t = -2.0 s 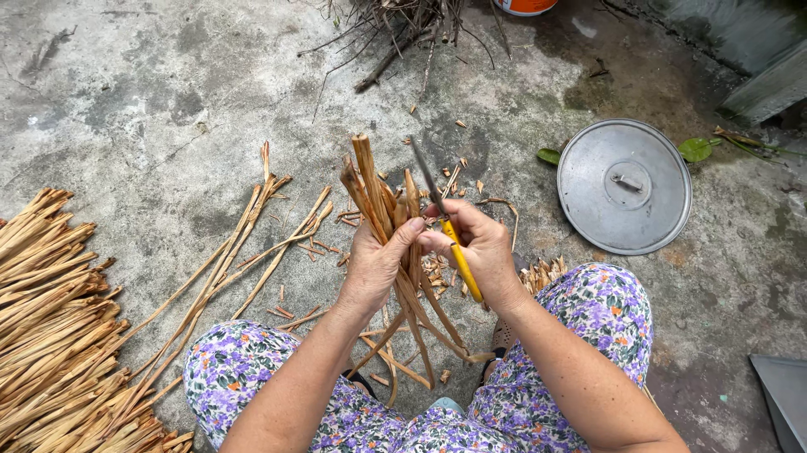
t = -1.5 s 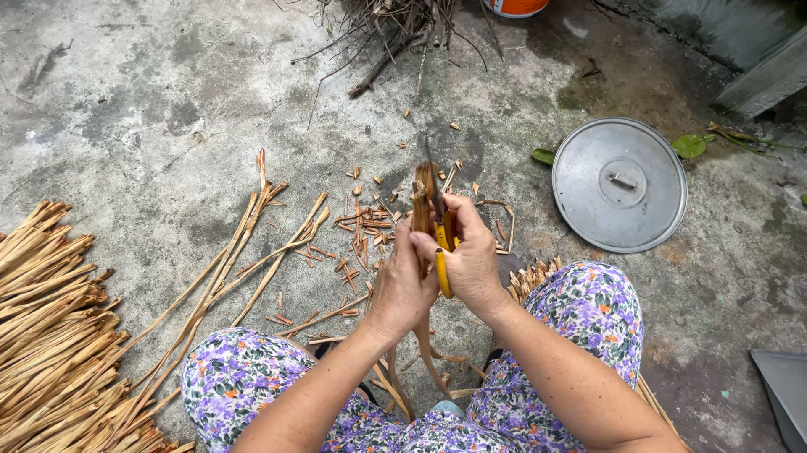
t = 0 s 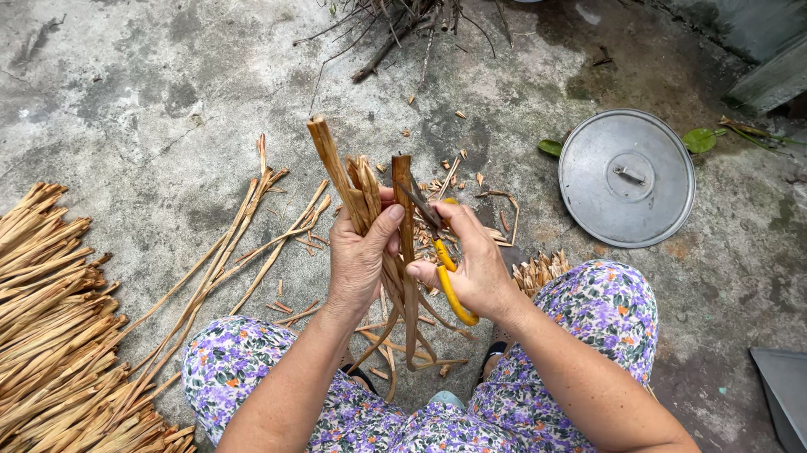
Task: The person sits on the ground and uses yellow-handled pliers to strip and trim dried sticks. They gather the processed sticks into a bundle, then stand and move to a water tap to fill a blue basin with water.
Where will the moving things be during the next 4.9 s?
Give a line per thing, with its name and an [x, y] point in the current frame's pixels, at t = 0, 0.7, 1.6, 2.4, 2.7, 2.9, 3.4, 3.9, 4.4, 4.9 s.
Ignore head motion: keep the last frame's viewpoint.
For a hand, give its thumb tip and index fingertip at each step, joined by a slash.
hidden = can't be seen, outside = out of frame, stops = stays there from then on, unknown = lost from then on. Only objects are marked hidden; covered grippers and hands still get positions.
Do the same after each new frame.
yellow-handled scissors: [440, 245] [436, 240] [478, 209] [503, 171] [497, 181] [471, 204] [431, 236] [429, 235] [432, 232] [447, 208]
bundle of dried stalks: [388, 245] [387, 244] [408, 246] [412, 267] [399, 258] [406, 253] [384, 240] stops
left hand: [397, 212]/[392, 197] [399, 214]/[395, 201] [434, 225]/[413, 189] [418, 234]/[440, 235] [418, 219]/[414, 209] [431, 232]/[420, 211] [385, 204]/[383, 192] [393, 206]/[392, 199] [395, 210]/[396, 205] [380, 195]/[389, 184]
right hand: [406, 274]/[431, 203] [406, 258]/[416, 218] [436, 221]/[458, 183] [468, 201]/[478, 162] [455, 210]/[474, 175] [434, 220]/[455, 185] [400, 273]/[427, 198] [397, 261]/[418, 202] [404, 253]/[417, 203] [414, 234]/[429, 192]

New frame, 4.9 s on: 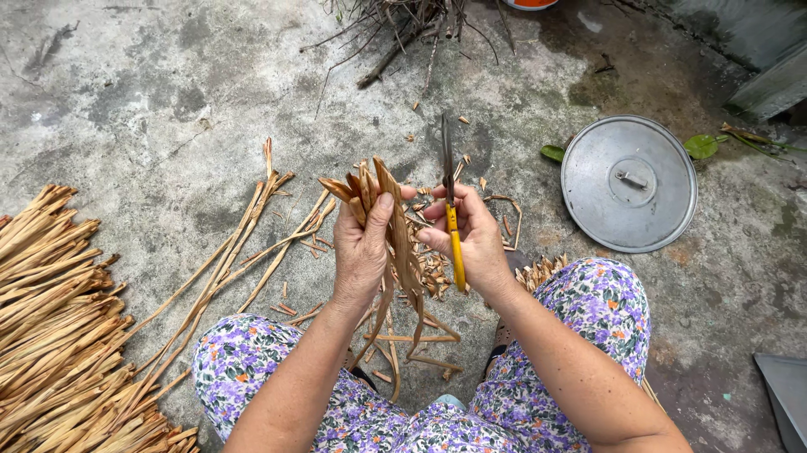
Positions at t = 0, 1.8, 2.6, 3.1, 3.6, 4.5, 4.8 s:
yellow-handled scissors: [451, 211] hidden [589, 325] [739, 290] [713, 275] [666, 250] [697, 273]
bundle of dried stalks: [388, 239] outside [619, 411] hidden hidden hidden hidden
bundle of long dried stalks: [231, 259] [231, 259] [231, 259] [231, 259] [223, 273] [275, 298] [288, 303]
left hand: [386, 198]/[395, 187] [381, 227]/[373, 194] [340, 259]/[338, 228] [181, 257]/[172, 242] [249, 261]/[229, 248] [322, 278]/[294, 254] [315, 285]/[307, 273]
right hand: [419, 236]/[433, 196] outside [580, 325]/[599, 308] [722, 306]/[721, 283] unknown

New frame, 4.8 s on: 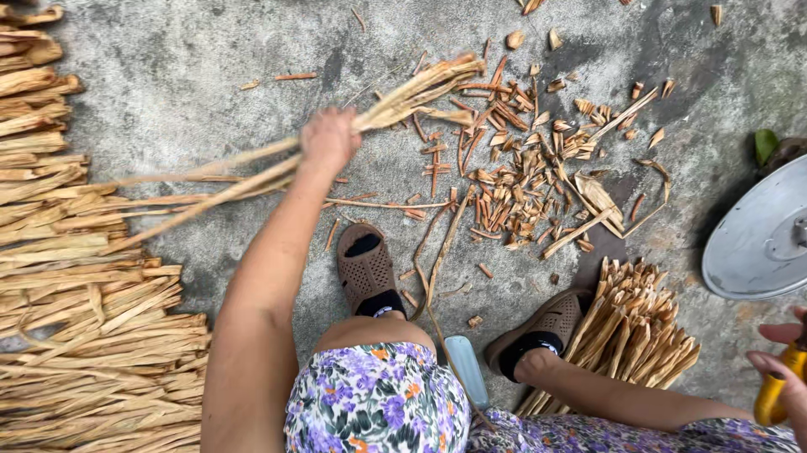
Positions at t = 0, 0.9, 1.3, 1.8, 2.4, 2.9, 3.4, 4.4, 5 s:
yellow-handled scissors: [782, 377] [786, 380] [786, 409] outside [796, 272] outside outside [664, 249] outside
bundle of long dried stalks: [315, 145] [361, 166] [389, 238] [431, 123] [619, 267] [620, 260] [604, 195] [557, 144] [532, 142]
left hand: [357, 136]/[351, 113] [392, 172]/[381, 164] [439, 252]/[429, 232] [478, 134]/[478, 115] [648, 305]/[642, 279] [600, 288]/[590, 271] [634, 223]/[634, 192] [649, 227]/[669, 203] [582, 176]/[585, 124]
right hand: [737, 348]/[785, 317] [738, 380]/[792, 355] [738, 401]/outside [748, 375]/outside [793, 311]/[790, 209] outside outside [646, 255]/[672, 197] outside

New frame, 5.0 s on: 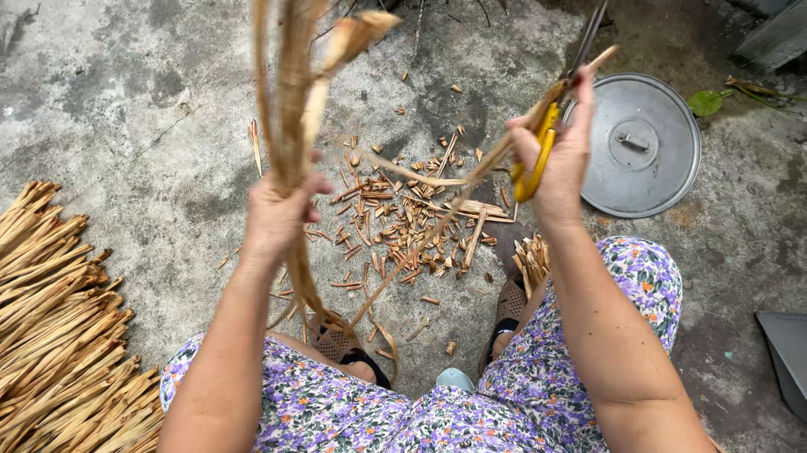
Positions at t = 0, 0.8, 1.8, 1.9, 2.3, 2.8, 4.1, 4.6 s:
yellow-handled scissors: [550, 120] [486, 147] [458, 216] [456, 217] [442, 226] [478, 173] [518, 187] [526, 181]
bundle of long dried stalks: [290, 176] [408, 209] [422, 226] [421, 226] [406, 223] [360, 213] [325, 217] [357, 222]
left hand: [325, 176]/[322, 160] [428, 238]/[428, 219] [437, 285]/[432, 276] [439, 281]/[431, 258] [435, 242]/[430, 220] [394, 219]/[402, 210] [365, 221]/[368, 210] [396, 223]/[399, 211]
right hand: [517, 135]/[576, 78] [452, 165]/[520, 90] [421, 215]/[422, 187] [416, 211]/[425, 187] [412, 208]/[423, 183] [453, 190]/[460, 155] [484, 203]/[489, 185] [469, 192]/[499, 165]

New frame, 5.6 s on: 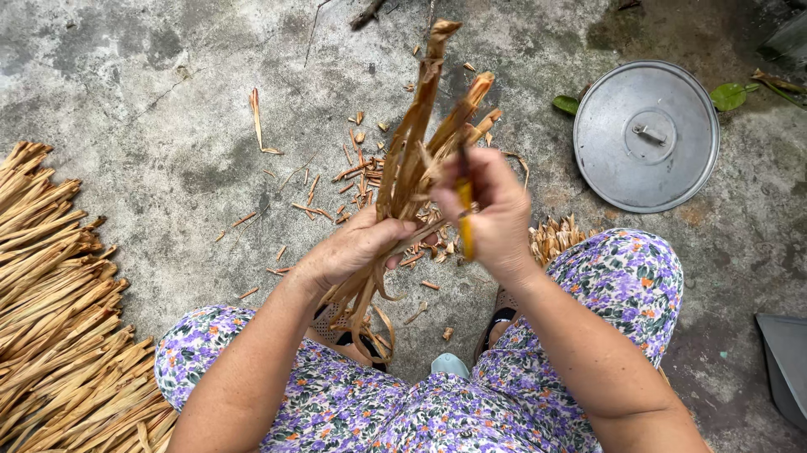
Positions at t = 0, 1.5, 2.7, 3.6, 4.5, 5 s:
yellow-handled scissors: [464, 195] [505, 193] [503, 154] [486, 149] [432, 212] [432, 211]
bundle of long dried stalks: [393, 208] [359, 203] [385, 212] [407, 212] [379, 200] [375, 193]
left hand: [417, 225]/[426, 223] [364, 219]/[368, 216] [401, 222]/[407, 219] [421, 210]/[437, 205] [397, 178]/[399, 172] [396, 176]/[398, 171]
right hand: [441, 188]/[455, 163] [480, 215]/[488, 175] [456, 184]/[485, 135] [444, 195]/[465, 132] [405, 236]/[433, 176] [409, 224]/[418, 186]

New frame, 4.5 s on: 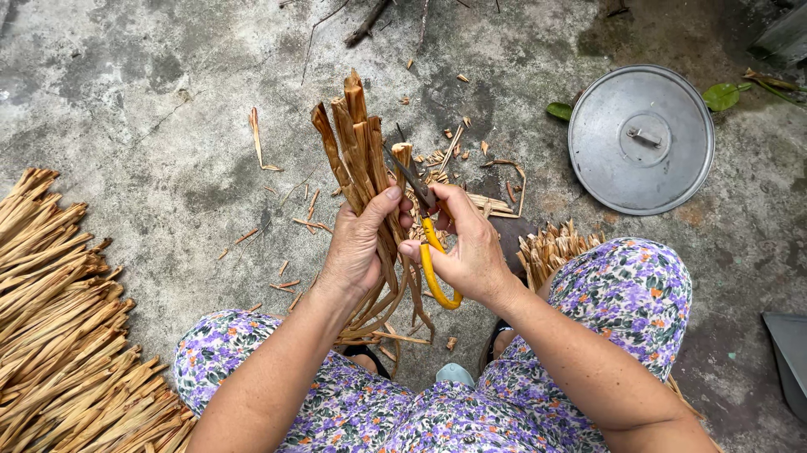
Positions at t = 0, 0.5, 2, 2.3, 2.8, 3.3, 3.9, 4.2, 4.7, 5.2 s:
yellow-handled scissors: [429, 224] [428, 224] [466, 183] [446, 212] [428, 221] [431, 221] [448, 203] [499, 178] [500, 180] [514, 160]
bundle of long dried stalks: [376, 214] [371, 207] [389, 222] [372, 212] [369, 215] [375, 214] [385, 216] [391, 222] [415, 234] [400, 237]
left hand: [393, 192]/[394, 185] [391, 190]/[393, 185] [419, 215]/[420, 203] [391, 194]/[395, 182] [379, 187]/[389, 176] [394, 194]/[390, 184] [406, 199]/[407, 192] [401, 206]/[425, 217] [446, 235]/[448, 206] [430, 234]/[439, 229]
right hand: [402, 249]/[428, 188] [406, 237]/[413, 200] [433, 201]/[449, 164] [409, 227]/[437, 170] [404, 235]/[424, 188] [394, 241]/[422, 184] [423, 211]/[431, 195] [458, 189]/[476, 162] [455, 194]/[483, 157] [475, 190]/[483, 144]

